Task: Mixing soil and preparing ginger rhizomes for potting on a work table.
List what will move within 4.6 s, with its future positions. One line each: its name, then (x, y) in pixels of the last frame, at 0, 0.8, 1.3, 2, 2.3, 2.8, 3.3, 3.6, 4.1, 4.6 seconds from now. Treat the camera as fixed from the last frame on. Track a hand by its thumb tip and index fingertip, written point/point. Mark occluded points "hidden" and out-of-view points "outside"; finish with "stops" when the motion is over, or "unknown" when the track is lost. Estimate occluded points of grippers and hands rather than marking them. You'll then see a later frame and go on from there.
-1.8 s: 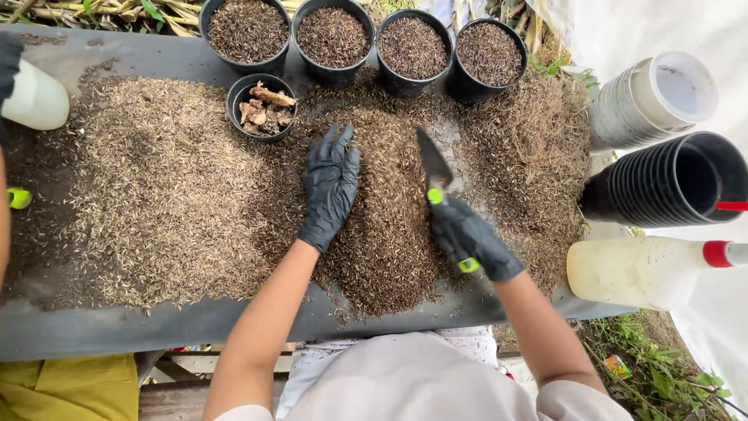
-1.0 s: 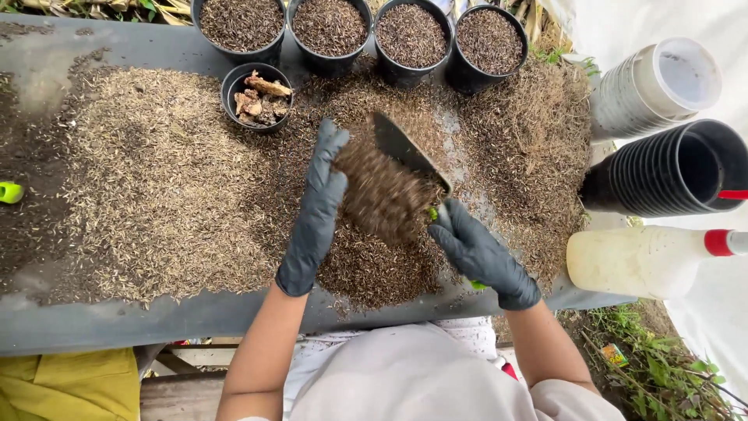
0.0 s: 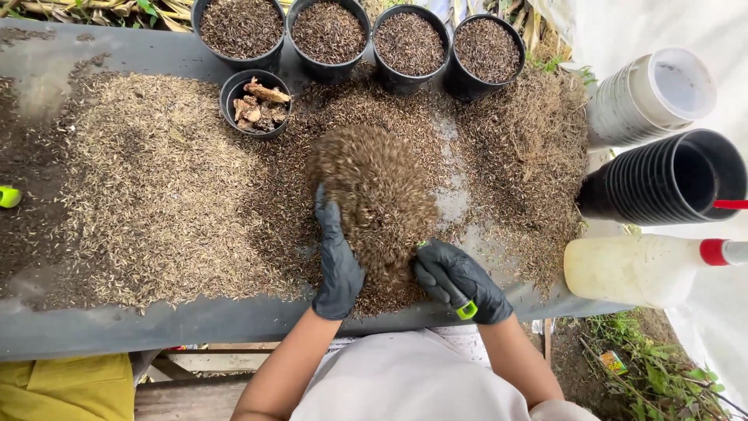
grey trowel with green-tipped handle: (422, 251) (476, 193) (425, 269) (440, 152) (411, 120) (381, 128) (448, 199) (419, 227) (437, 180) (477, 270)
dark soil and rice husk mix: (374, 205) (373, 216) (378, 205) (371, 188) (373, 186) (374, 196) (379, 195) (366, 198) (376, 205) (378, 205)
left hand: (355, 213)/(338, 182) (324, 208)/(322, 160) (322, 184)/(321, 176) (298, 183)/(313, 175) (313, 182)/(322, 177) (305, 177)/(316, 169) (331, 181)/(309, 150) (338, 183)/(319, 159) (337, 184)/(328, 164) (320, 164)/(320, 151)
right hand: (425, 254)/(419, 262) (462, 234)/(475, 212) (443, 267)/(430, 251) (445, 190)/(448, 173) (419, 146)/(427, 146) (397, 145)/(402, 143) (452, 205)/(441, 225) (421, 212)/(413, 234) (448, 206)/(442, 214) (478, 274)/(461, 256)

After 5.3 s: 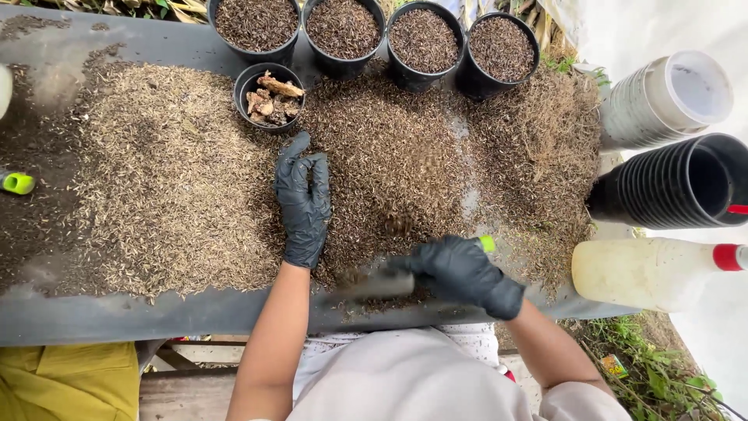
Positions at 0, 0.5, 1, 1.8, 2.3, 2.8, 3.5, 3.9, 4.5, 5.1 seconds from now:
grey trowel with green-tipped handle: (403, 278) (498, 170) (493, 150) (423, 105) (437, 127) (435, 213) (443, 193) (476, 169) (423, 168) (436, 177)
dark soil and rice husk mix: (383, 187) (385, 176) (392, 179) (385, 181) (384, 191) (379, 195) (390, 182) (390, 210) (383, 198) (388, 190)
left hand: (322, 161)/(325, 156) (325, 161)/(323, 138) (349, 173)/(321, 136) (352, 172)/(320, 135) (341, 171)/(310, 132) (313, 182)/(326, 153) (335, 183)/(333, 153) (352, 160)/(345, 130) (358, 104)/(368, 84) (341, 138)/(342, 102)
right hand: (422, 275)/(402, 263) (480, 205)/(492, 190) (481, 181)/(487, 177) (430, 135)/(438, 128) (445, 159)/(453, 143) (438, 226)/(432, 215) (455, 212)/(449, 204) (461, 203)/(467, 200) (432, 182)/(425, 178) (441, 210)/(447, 200)

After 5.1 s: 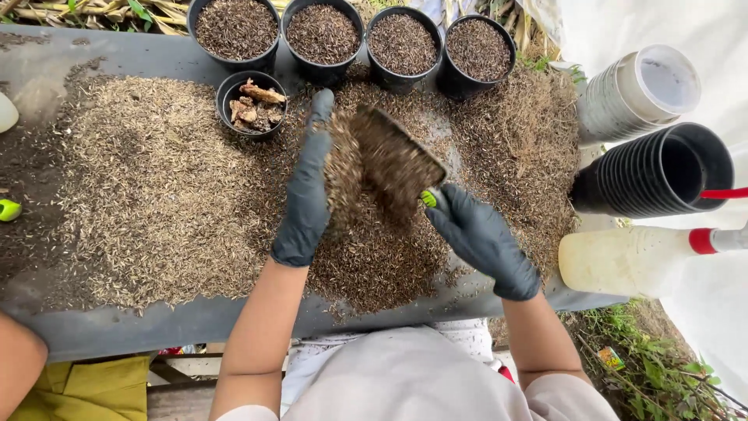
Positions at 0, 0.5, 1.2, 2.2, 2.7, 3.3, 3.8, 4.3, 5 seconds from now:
grey trowel with green-tipped handle: (421, 178) (467, 228) (428, 179) (417, 249) (383, 266) (448, 252) (430, 133) (405, 127) (462, 156)
dark soil and rice husk mix: (374, 193) (378, 205) (377, 180) (372, 194) (369, 180) (373, 178) (378, 184) stops
left hand: (323, 143)/(323, 107) (334, 215)/(312, 188) (331, 162)/(331, 157) (307, 171)/(306, 161) (297, 171)/(296, 160) (315, 175)/(316, 164) (325, 177)/(325, 164) (323, 173)/(294, 146) (334, 180)/(304, 147)
right hand: (427, 210)/(432, 199) (453, 248)/(456, 229) (444, 226)/(448, 192) (435, 239)/(428, 236) (401, 254)/(397, 256) (469, 246)/(462, 237) (434, 174)/(441, 158) (408, 153)/(418, 138) (455, 187)/(464, 178)

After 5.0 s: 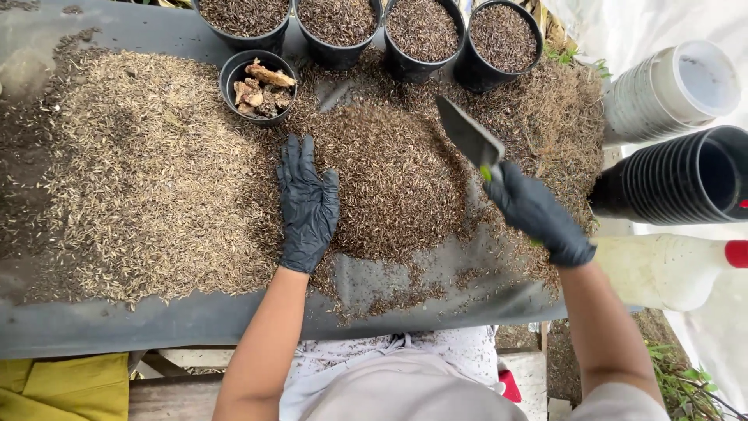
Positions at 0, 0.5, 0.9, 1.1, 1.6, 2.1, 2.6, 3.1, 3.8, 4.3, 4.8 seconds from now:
grey trowel with green-tipped handle: (482, 154) (427, 219) (444, 210) (434, 200) (481, 156) (438, 157) (476, 187) (430, 233) (493, 166) (480, 144) (442, 142)
dark soil and rice husk mix: (388, 181) (375, 187) (382, 180) (388, 185) (391, 199) (381, 170) (387, 207) (380, 200) (394, 203) (397, 201) (383, 185)
left hand: (341, 174)/(310, 138) (350, 180)/(341, 159) (342, 172)/(345, 163) (353, 164)/(361, 160) (351, 116)/(336, 96) (334, 89)/(335, 73) (320, 174)/(319, 134) (345, 191)/(334, 168) (423, 255)/(401, 179) (430, 202)/(410, 125) (375, 74)/(362, 68)
right hand: (473, 188)/(481, 178) (428, 224)/(417, 237) (449, 215)/(441, 225) (438, 217)/(434, 215) (471, 173)/(471, 179) (438, 170)/(431, 176) (512, 230)/(461, 228) (432, 244)/(417, 240) (476, 213)/(487, 196) (474, 188)/(483, 171) (449, 163)/(443, 157)

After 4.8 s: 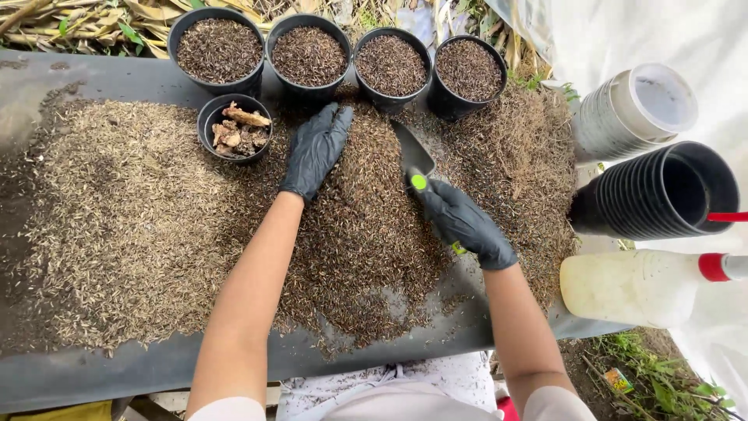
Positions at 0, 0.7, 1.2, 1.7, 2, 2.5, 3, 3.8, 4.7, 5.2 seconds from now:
grey trowel with green-tipped handle: (417, 172) (471, 232) (408, 265) (443, 187) (447, 193) (411, 220) (444, 213) (424, 267) (471, 298) (424, 270)
dark soil and rice husk mix: (365, 216) (372, 231) (360, 220) (376, 227) (373, 237) (361, 209) (367, 232) (371, 221) (369, 232) (362, 221)
left hand: (350, 112)/(339, 105) (308, 202)/(291, 172) (307, 197)/(310, 187) (342, 174)/(335, 140) (319, 151)/(321, 126) (309, 166)/(320, 146) (318, 216)/(298, 187) (337, 240)/(316, 211) (311, 201)/(300, 169) (295, 195)/(277, 172)
right hand: (425, 192)/(421, 186) (469, 265)/(471, 248) (412, 263)/(397, 254) (449, 243)/(451, 200) (440, 225)/(427, 208) (423, 220)/(406, 213) (446, 274)/(450, 226) (432, 282)/(427, 267) (487, 319)/(481, 283) (454, 262)/(420, 261)

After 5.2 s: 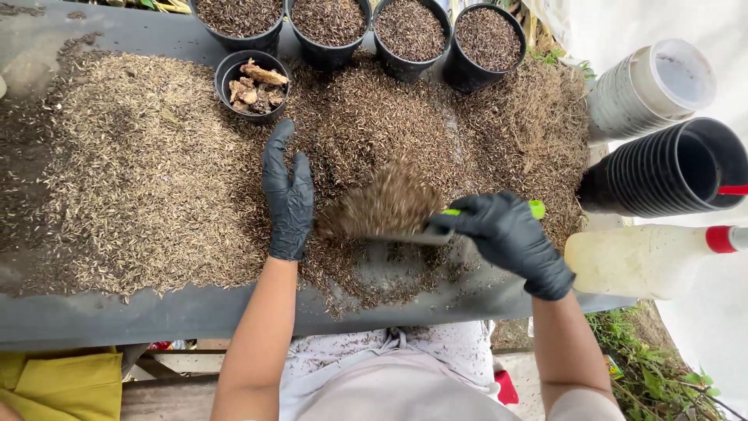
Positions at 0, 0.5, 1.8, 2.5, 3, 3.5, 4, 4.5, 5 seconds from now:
grey trowel with green-tipped handle: (436, 230) (423, 206) (376, 109) (493, 180) (419, 213) (442, 203) (447, 164) (505, 179) (502, 173)
dark soil and rice husk mix: (376, 181) (375, 175) (375, 182) (388, 186) (370, 186) (380, 170) (391, 186) (385, 201) (385, 201)
left hand: (311, 153)/(295, 127) (297, 151)/(295, 128) (334, 157)/(315, 128) (325, 156)/(305, 129) (333, 164)/(322, 138) (353, 140)/(322, 101) (387, 139)/(368, 103) (349, 166)/(332, 129) (363, 178)/(336, 128)
right hand: (465, 224)/(432, 221) (441, 230)/(429, 197) (384, 124)/(395, 123) (491, 187)/(483, 223) (426, 210)/(412, 232) (452, 182)/(428, 210) (445, 200)/(447, 209) (488, 203)/(497, 197) (487, 178)/(523, 168)

